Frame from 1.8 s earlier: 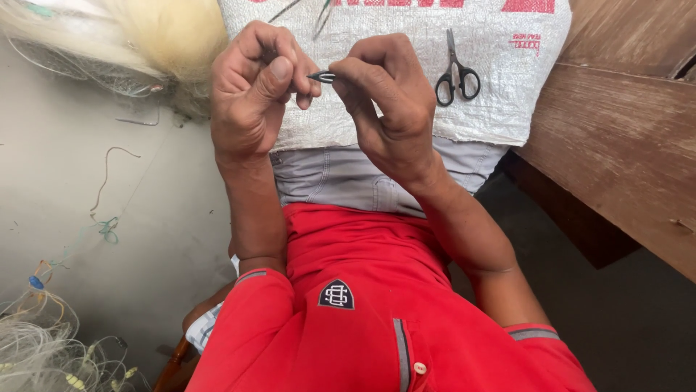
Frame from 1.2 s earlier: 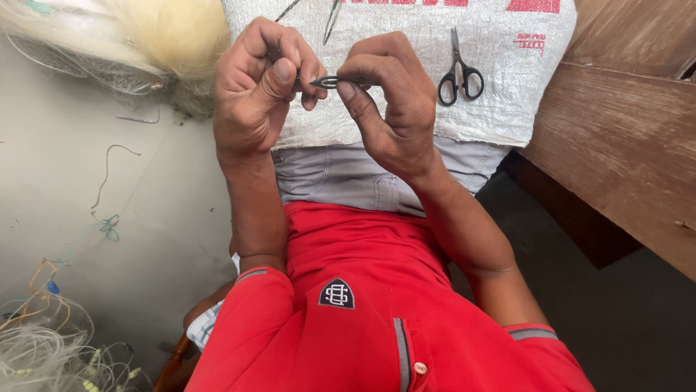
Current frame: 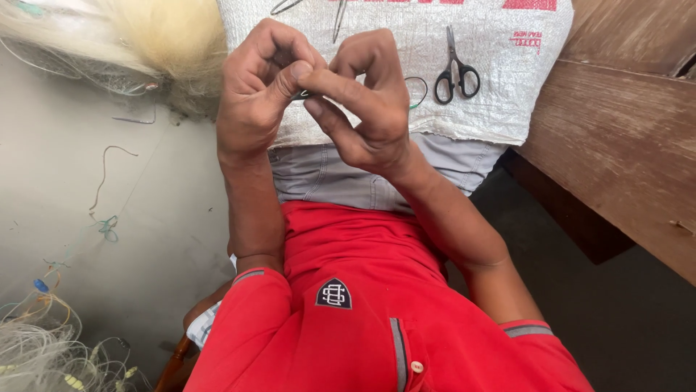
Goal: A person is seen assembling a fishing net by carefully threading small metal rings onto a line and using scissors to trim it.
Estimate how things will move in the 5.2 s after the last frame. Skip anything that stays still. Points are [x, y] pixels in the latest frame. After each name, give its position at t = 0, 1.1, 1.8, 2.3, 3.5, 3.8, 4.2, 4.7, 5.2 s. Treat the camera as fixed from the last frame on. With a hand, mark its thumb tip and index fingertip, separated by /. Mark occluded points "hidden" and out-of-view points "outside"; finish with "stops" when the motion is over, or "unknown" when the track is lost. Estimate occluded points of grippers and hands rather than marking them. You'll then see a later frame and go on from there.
black netting needle: [308, 95] [347, 82] [347, 87] [358, 85] [356, 61] [354, 50] [386, 51] [407, 59] [407, 117]
left hand: [308, 62]/[308, 62] [291, 40]/[291, 56] [288, 41]/[292, 55] [305, 43]/[304, 56] [318, 39]/[316, 48] [313, 25]/[313, 40] [307, 34]/[307, 43] [306, 38]/[300, 42] [300, 36]/[294, 44]
right hand: [311, 96]/[303, 69] [333, 78]/[327, 72] [329, 83]/[320, 76] [336, 75]/[345, 67] [311, 58]/[312, 40] [379, 83]/[372, 56] [348, 47]/[350, 32] [366, 50]/[361, 56] [371, 106]/[362, 114]

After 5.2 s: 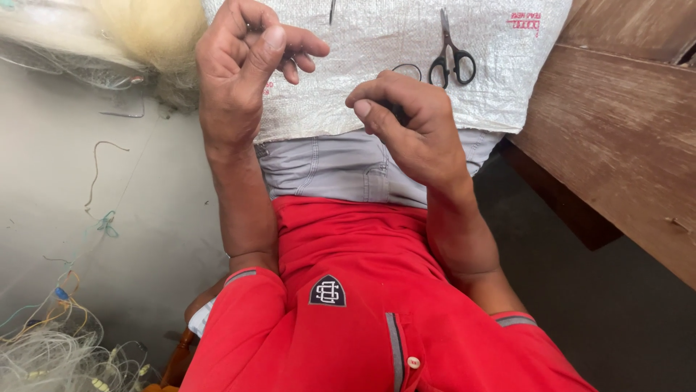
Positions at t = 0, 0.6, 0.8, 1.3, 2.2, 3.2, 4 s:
black netting needle: [397, 112] [382, 138] [354, 150] [337, 147] hidden [329, 90] [314, 76]
left hand: [280, 29]/[275, 37] [298, 42]/[273, 44] [303, 45]/[278, 46] [305, 40]/[297, 34] [310, 46]/[307, 43] [284, 51]/[277, 43] [308, 70]/[304, 44]
right hand: [359, 102]/[351, 109] [348, 129]/[337, 128] [325, 140]/[317, 137] [313, 136]/[306, 130] [315, 142]/[302, 148] [338, 94]/[326, 70] [316, 86]/[319, 59]

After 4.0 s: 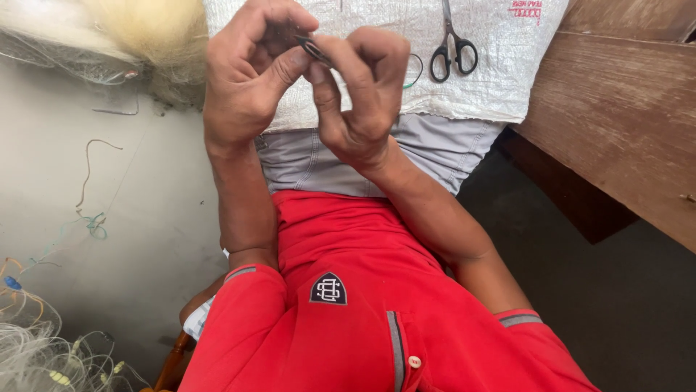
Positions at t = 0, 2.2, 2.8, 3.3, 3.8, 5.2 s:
black netting needle: [319, 53] hidden [332, 69] [367, 80] [367, 58] [405, 123]
left hand: [311, 49]/[308, 21] [308, 57]/[289, 49] [308, 49]/[299, 46] [321, 61]/[303, 42] [316, 65]/[295, 44] [324, 94]/[302, 79]
right hand: [321, 64]/[324, 34] [369, 9]/outside [338, 54]/[334, 60] [361, 94]/[350, 70] [349, 70]/[355, 54] [380, 139]/[371, 143]

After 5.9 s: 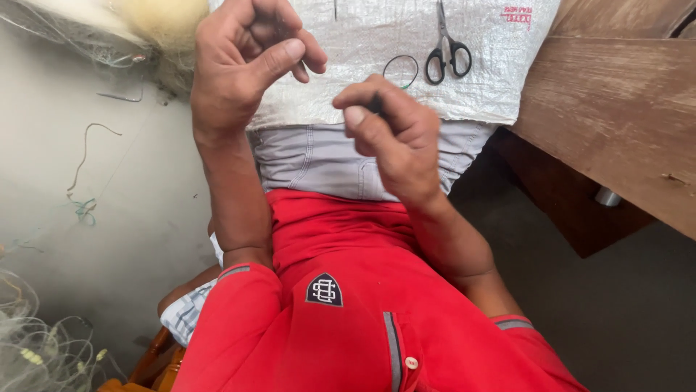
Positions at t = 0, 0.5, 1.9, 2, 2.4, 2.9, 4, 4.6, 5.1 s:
black netting needle: [376, 103] [336, 85] outside outside outside outside hidden outside outside
left hand: [303, 42]/[296, 29] [331, 9]/outside outside outside outside outside outside [332, 4]/outside [331, 7]/outside
right hand: [352, 110]/[337, 104] [318, 79]/[315, 50] outside outside outside outside [384, 32]/[384, 29] outside outside

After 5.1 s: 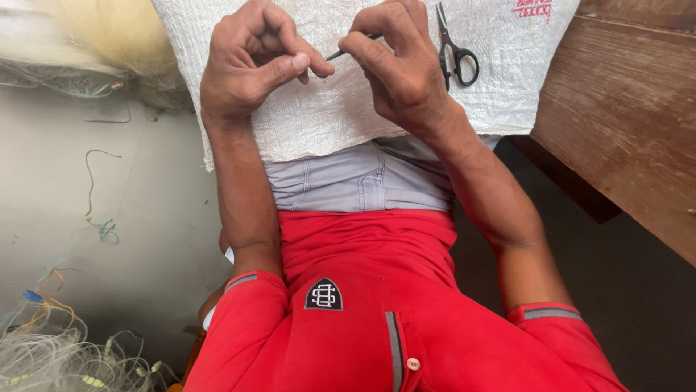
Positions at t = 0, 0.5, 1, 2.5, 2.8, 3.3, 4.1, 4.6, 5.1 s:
black netting needle: [368, 38] [322, 65] [312, 72] [359, 115] [377, 89] [377, 51] [342, 85] [352, 78] [352, 78]
left hand: [312, 57]/[292, 46] [314, 59]/[297, 50] [308, 62]/[298, 51] [315, 68]/[288, 52] [319, 69]/[287, 47] [319, 56]/[279, 44] [223, 24]/[211, 13] [247, 37]/[223, 31] [272, 30]/[251, 19]
right hand: [361, 38]/[347, 42] [344, 55]/[342, 56] [322, 72]/[286, 70] [339, 116]/[332, 115] [350, 95]/[343, 92] [348, 63]/[343, 66] [335, 61]/[314, 43] [377, 96]/[386, 57] [443, 82]/[453, 68]

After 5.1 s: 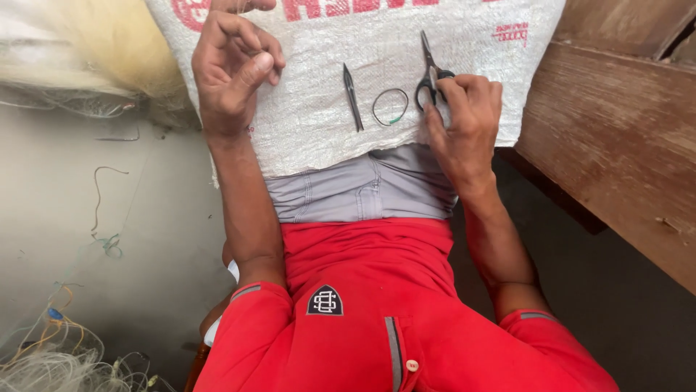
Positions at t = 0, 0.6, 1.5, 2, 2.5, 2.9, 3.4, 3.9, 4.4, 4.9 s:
black-handled scissors: [433, 73] [460, 85] [307, 99] [307, 97] [307, 99] [310, 95] [308, 83] [304, 82] [392, 67] [418, 62]
left hand: [272, 55]/[254, 46] [242, 71]/[243, 46] [258, 92]/[276, 75] [258, 89]/[272, 74] [257, 90]/[268, 75] [258, 79]/[272, 71] [257, 51]/[267, 52] [253, 51]/[264, 51] [153, 40]/[149, 28] [42, 44]/[58, 49]
right hand: [432, 100]/[440, 86] [438, 120]/[461, 73] [292, 127]/[302, 84] [292, 122]/[302, 82] [296, 121]/[301, 83] [298, 119]/[304, 87] [297, 102]/[305, 64] [295, 100]/[300, 63] [383, 88]/[397, 56] [414, 84]/[433, 61]

